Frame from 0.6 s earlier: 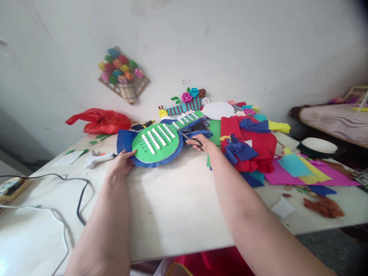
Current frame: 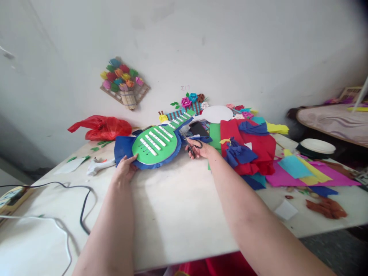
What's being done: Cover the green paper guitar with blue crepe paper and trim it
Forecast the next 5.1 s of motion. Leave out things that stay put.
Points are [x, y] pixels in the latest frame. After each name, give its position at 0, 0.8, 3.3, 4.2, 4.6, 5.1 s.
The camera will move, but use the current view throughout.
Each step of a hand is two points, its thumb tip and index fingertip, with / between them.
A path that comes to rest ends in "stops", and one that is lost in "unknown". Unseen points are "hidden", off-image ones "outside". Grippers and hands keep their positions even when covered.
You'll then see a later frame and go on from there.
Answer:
green paper guitar with blue crepe backing: [159, 141] [158, 139] [171, 144] [169, 144] [166, 140] [158, 139]
black-handled scissors: [190, 144] [186, 140] hidden [201, 135] stops
left hand: [138, 155]/[134, 149] [140, 154]/[138, 149] [147, 155]/[143, 149] [144, 150]/[147, 150] [152, 158]/[153, 156] [144, 156]/[143, 150]

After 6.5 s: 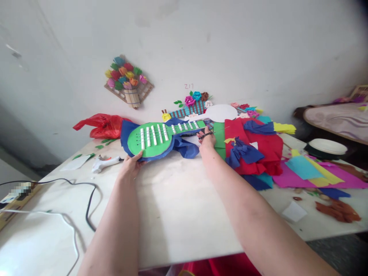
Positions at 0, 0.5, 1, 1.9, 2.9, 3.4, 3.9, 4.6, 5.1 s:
green paper guitar with blue crepe backing: [158, 136] [161, 136] [161, 136] [150, 136] [146, 142] [145, 147] [142, 148] [140, 150] [141, 151]
black-handled scissors: [206, 134] [208, 135] [206, 136] [200, 136] [196, 136] [197, 134] [183, 135] [171, 148] [173, 151]
left hand: [145, 152]/[141, 149] [144, 153]/[142, 148] [147, 150]/[148, 150] [157, 147]/[158, 147] [161, 147]/[161, 146] [162, 149]/[158, 148] [161, 150]/[159, 148] [160, 156]/[155, 157] [156, 161]/[153, 159]
right hand: [207, 125]/[205, 130] [208, 127]/[207, 132] [207, 129]/[206, 131] [194, 130]/[195, 133] [189, 133]/[190, 135] [190, 134]/[193, 136] [182, 141]/[187, 139] [172, 155]/[173, 147] [177, 156]/[174, 149]

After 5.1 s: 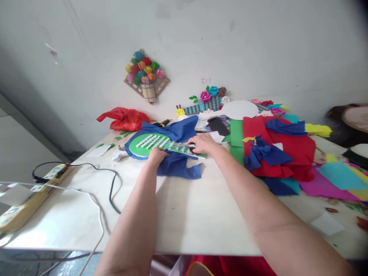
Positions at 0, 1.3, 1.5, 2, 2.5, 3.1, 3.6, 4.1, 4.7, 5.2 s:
black-handled scissors: [187, 146] [186, 152] [187, 152] [181, 154] stops
right hand: [191, 151]/[187, 145] [181, 151]/[187, 160] [181, 151]/[187, 160] [173, 149]/[180, 159] [170, 150]/[179, 159] [170, 156]/[178, 157] [168, 154]/[179, 159] [169, 156]/[179, 158] stops

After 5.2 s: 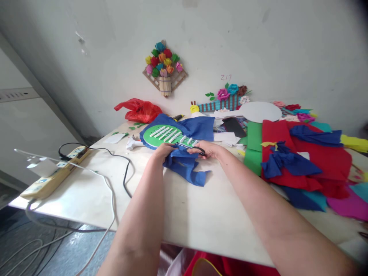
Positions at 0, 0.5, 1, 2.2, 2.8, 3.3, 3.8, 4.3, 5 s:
right hand: [184, 153]/[193, 153] [184, 153]/[192, 154] [185, 153]/[192, 155] [183, 146]/[188, 153] [180, 149]/[187, 154] [180, 151]/[188, 154] [179, 154]/[188, 155] [178, 154]/[188, 155] [176, 156]/[189, 156]

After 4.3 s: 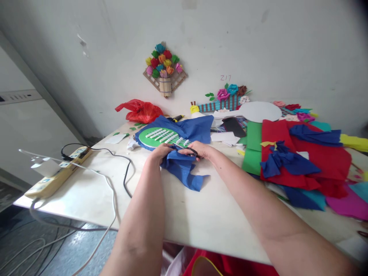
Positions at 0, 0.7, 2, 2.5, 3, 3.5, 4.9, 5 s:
black-handled scissors: [186, 150] [186, 151] [190, 130] [201, 120] [189, 125] [198, 121] [197, 120] [202, 115]
blue crepe paper offcut: [183, 168] [183, 168] [192, 147] [201, 147] [201, 152] [215, 148] [200, 138] [204, 134]
left hand: [178, 152]/[180, 150] [177, 152]/[178, 150] [181, 132]/[181, 126] [201, 141]/[195, 145] [193, 132]/[194, 134] [207, 145]/[200, 145] [192, 135]/[191, 133] [189, 134]/[190, 131]
right hand: [178, 154]/[188, 155] [176, 156]/[188, 155] [186, 140]/[186, 134] [199, 133]/[200, 126] [194, 136]/[191, 129] [204, 130]/[199, 124] [195, 130]/[194, 124] [204, 125]/[203, 119]

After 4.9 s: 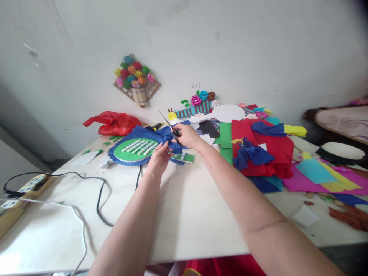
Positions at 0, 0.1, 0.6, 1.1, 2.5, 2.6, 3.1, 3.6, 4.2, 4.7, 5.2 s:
black-handled scissors: [172, 128] [177, 123] [215, 114] [178, 131] [182, 139] [181, 139] [181, 143] [181, 143] [183, 137] stops
blue crepe paper offcut: [177, 146] [180, 141] [211, 135] stops
left hand: [168, 144]/[168, 142] [166, 143]/[167, 140] [164, 144]/[167, 143] [158, 141]/[162, 144] [146, 146]/[151, 150] [147, 145]/[153, 150] [152, 149]/[154, 153] [154, 150]/[149, 154] [150, 150]/[149, 153] [144, 150]/[146, 150] [141, 153]/[137, 150]
right hand: [172, 139]/[170, 132] [179, 133]/[178, 126] [215, 122]/[219, 118] [180, 139]/[181, 131] [182, 144]/[185, 140] [182, 145]/[185, 142] [180, 151]/[184, 146] [181, 152]/[184, 147] [180, 144]/[185, 141] [179, 144]/[183, 142] [178, 141]/[183, 142]

